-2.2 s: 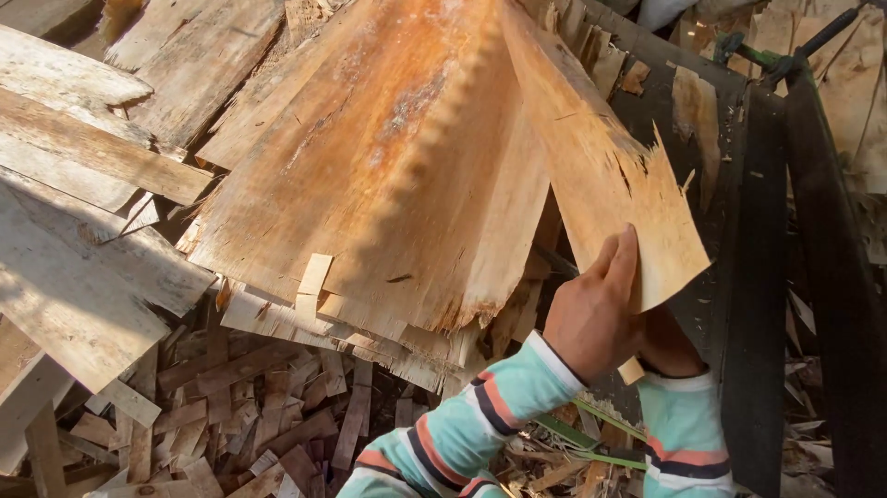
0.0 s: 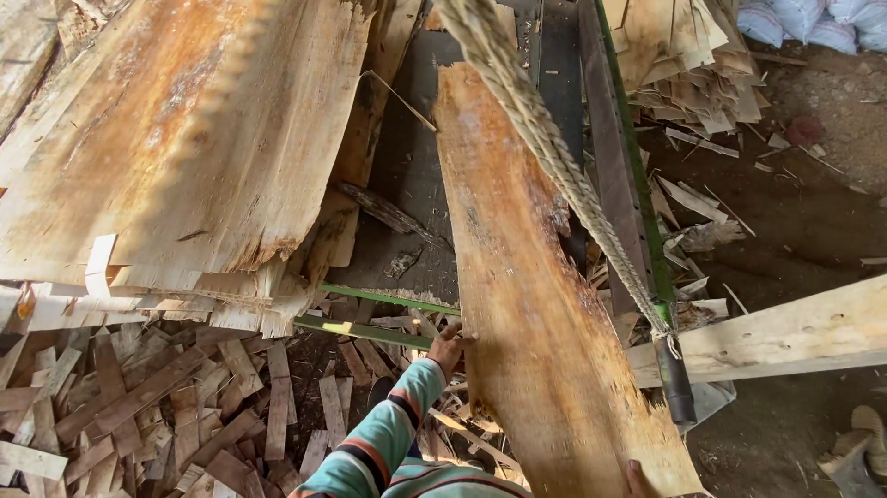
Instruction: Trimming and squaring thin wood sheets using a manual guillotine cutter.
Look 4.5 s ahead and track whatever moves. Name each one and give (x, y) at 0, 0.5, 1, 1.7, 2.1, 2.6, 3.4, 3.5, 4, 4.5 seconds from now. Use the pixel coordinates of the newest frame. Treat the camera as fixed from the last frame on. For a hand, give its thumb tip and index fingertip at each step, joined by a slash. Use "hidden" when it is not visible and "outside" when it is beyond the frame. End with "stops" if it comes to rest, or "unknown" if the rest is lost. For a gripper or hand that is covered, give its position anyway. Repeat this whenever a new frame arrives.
long orange-brown wood veneer sheet: (534, 290) (548, 274) (533, 309) (531, 212) (522, 215) (509, 222) (524, 197) (522, 201) (525, 192) (525, 193)
green guillotine blade lever with black handle: (631, 187) (631, 187) (631, 187) (631, 187) (631, 187) (605, 218) (618, 203) (616, 202) (615, 206) (595, 226)
left hand: (477, 332)/(470, 323) (581, 431)/(579, 371) (477, 334)/(476, 309) (455, 282)/(459, 277) (474, 330)/(481, 335) (491, 358)/(490, 344) (498, 311)/(504, 300) (501, 321)/(504, 307) (509, 297)/(500, 284) (504, 305)/(500, 294)

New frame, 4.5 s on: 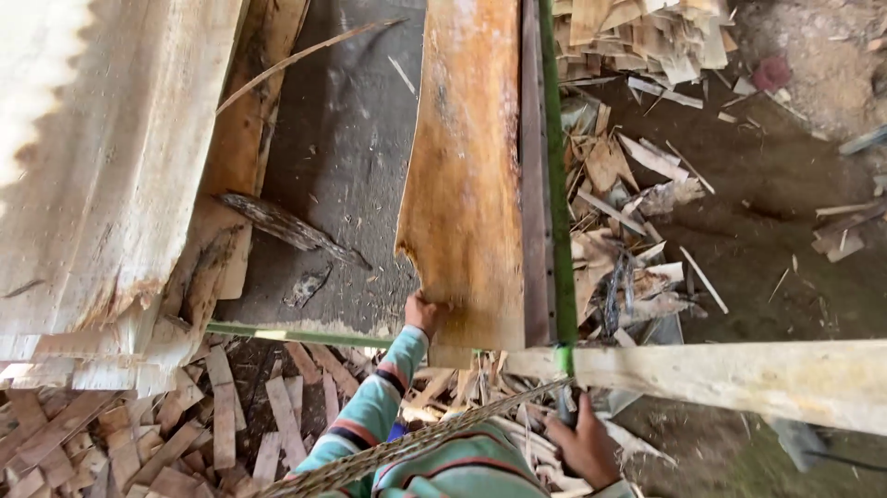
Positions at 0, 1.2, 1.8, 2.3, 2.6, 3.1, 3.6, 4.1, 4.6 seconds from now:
long orange-brown wood veneer sheet: (467, 166) (428, 194) (425, 199) (424, 203) (422, 205) (421, 200) (437, 215) (451, 197) (463, 185)
left hand: (447, 299)/(443, 285) (399, 364)/(400, 356) (356, 374)/(367, 368) (380, 364)/(382, 352) (390, 354)/(388, 338) (401, 357)/(399, 346) (428, 373)/(427, 366) (435, 360)/(433, 350) (452, 308)/(446, 296)
right hand: (551, 408)/(576, 385) (557, 407)/(570, 401) (570, 412)/(577, 396) (566, 410)/(575, 391) (564, 410)/(575, 390) (565, 412)/(575, 389) stops

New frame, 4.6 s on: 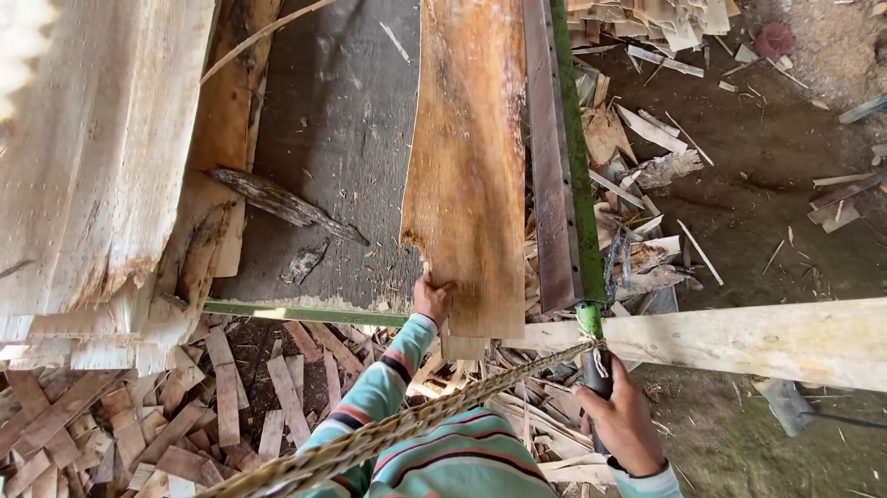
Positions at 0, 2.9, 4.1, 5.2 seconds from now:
long orange-brown wood veneer sheet: (468, 159) (339, 229) (412, 209) (442, 176)
green guillotine blade lever with black handle: (561, 180) (541, 179) stops
right hand: (577, 384)/(594, 355) (394, 299)/(397, 306) (419, 349)/(433, 314) (552, 390)/(528, 377)

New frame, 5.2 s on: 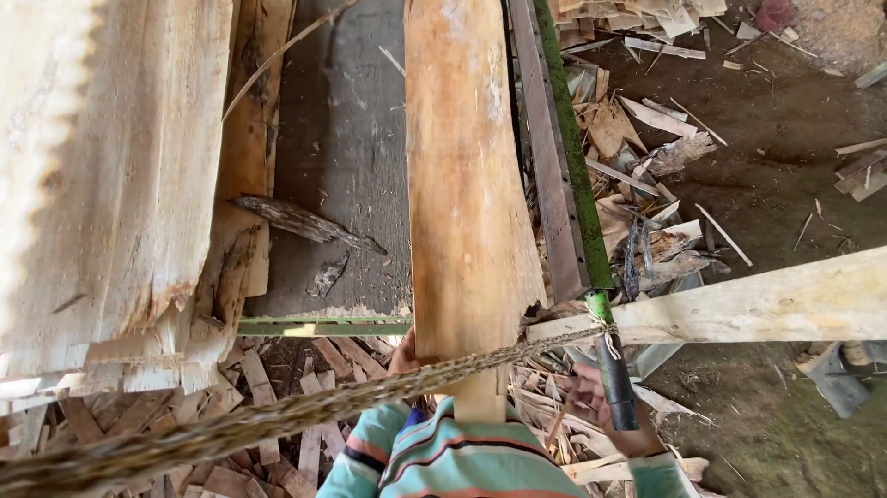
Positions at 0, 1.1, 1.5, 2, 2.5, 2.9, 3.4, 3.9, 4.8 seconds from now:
long orange-brown wood veneer sheet: (468, 187) (482, 185) (482, 179) (477, 170) (446, 200) (393, 223) (363, 246) (276, 296) (273, 255)
green guillotine blade lever with black handle: (561, 173) (563, 182) (567, 189) (544, 185) (563, 179) (553, 188) (553, 182) (553, 186) (568, 210)
left hand: (444, 361)/(429, 320) (468, 322)/(454, 280) (470, 300)/(456, 267) (465, 295)/(456, 261) (371, 332)/(386, 335) (401, 362)/(419, 358) (332, 362)/(342, 346) (227, 366)/(233, 354) (194, 290)/(166, 289)
right hand: (599, 376)/(573, 368) (595, 379)/(607, 346) (613, 385)/(622, 353) (554, 385)/(568, 372) (587, 389)/(599, 384) (576, 377)/(601, 365) (576, 379)/(604, 371) (587, 385)/(605, 372) (592, 383)/(613, 367)

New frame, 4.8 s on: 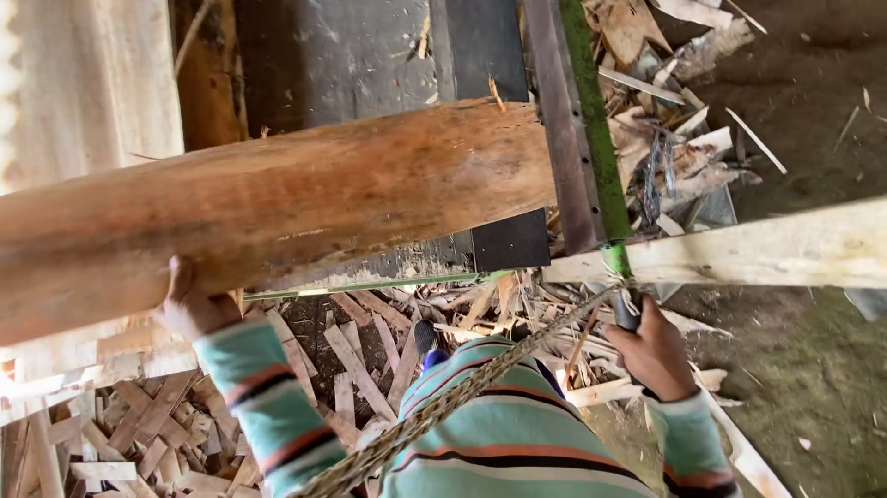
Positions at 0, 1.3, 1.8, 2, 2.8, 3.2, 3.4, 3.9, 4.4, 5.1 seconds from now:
long orange-brown wood veneer sheet: (256, 214) (292, 181) (282, 191) (263, 196) (437, 124) (463, 125) (465, 104) (470, 108) (474, 102) (479, 110)
green guillotine blade lever with black handle: (578, 138) (602, 139) (552, 139) (553, 117) (563, 110) (562, 108) (563, 107) (554, 108) (554, 106) (542, 122)
left hand: (177, 261)/(147, 261) (405, 197)/(407, 209) (405, 197)/(400, 207) (389, 207)/(377, 217) (414, 213)/(422, 209) (450, 292)/(426, 250) (442, 246)/(422, 204) (444, 249)/(426, 206) (450, 216)/(432, 179) (444, 220)/(428, 183)
right hand: (605, 326)/(627, 307) (642, 329)/(661, 308) (565, 324)/(582, 306) (583, 321)/(597, 310) (588, 327)/(600, 319) (590, 331)/(608, 312) (592, 326)/(612, 306) (585, 324)/(608, 302) (591, 321)/(611, 299) (547, 317)/(568, 291)

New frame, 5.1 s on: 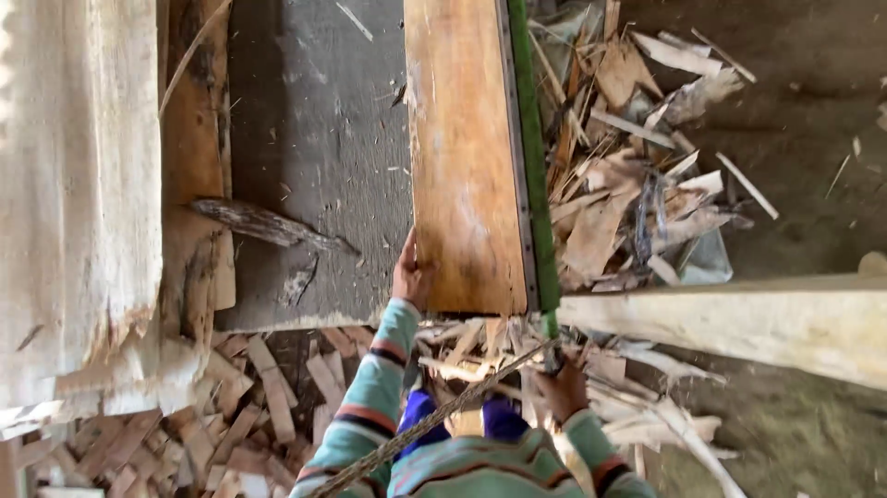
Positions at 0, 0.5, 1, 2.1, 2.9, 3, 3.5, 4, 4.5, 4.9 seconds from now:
long orange-brown wood veneer sheet: (464, 145) (424, 175) (351, 191) (238, 290) (148, 361) (124, 358) (169, 306) (234, 307) (165, 307) (32, 324)
green guillotine blade lever with black handle: (527, 159) (543, 154) (534, 163) (525, 178) (525, 178) (525, 178) (525, 178) (525, 178) (525, 178) hidden
left hand: (427, 253)/(412, 217) (357, 332)/(352, 294) (312, 310)/(316, 304) (167, 447)/(189, 428) unknown
right hand: (531, 354)/(552, 328) (558, 372)/(574, 364) (571, 377)/(591, 364) (355, 255)/(363, 241) (480, 287)/(459, 282) (507, 287)/(472, 282) (484, 302)/(467, 303) (492, 325)/(502, 313) (440, 313)/(439, 295) (282, 308)/(290, 281)

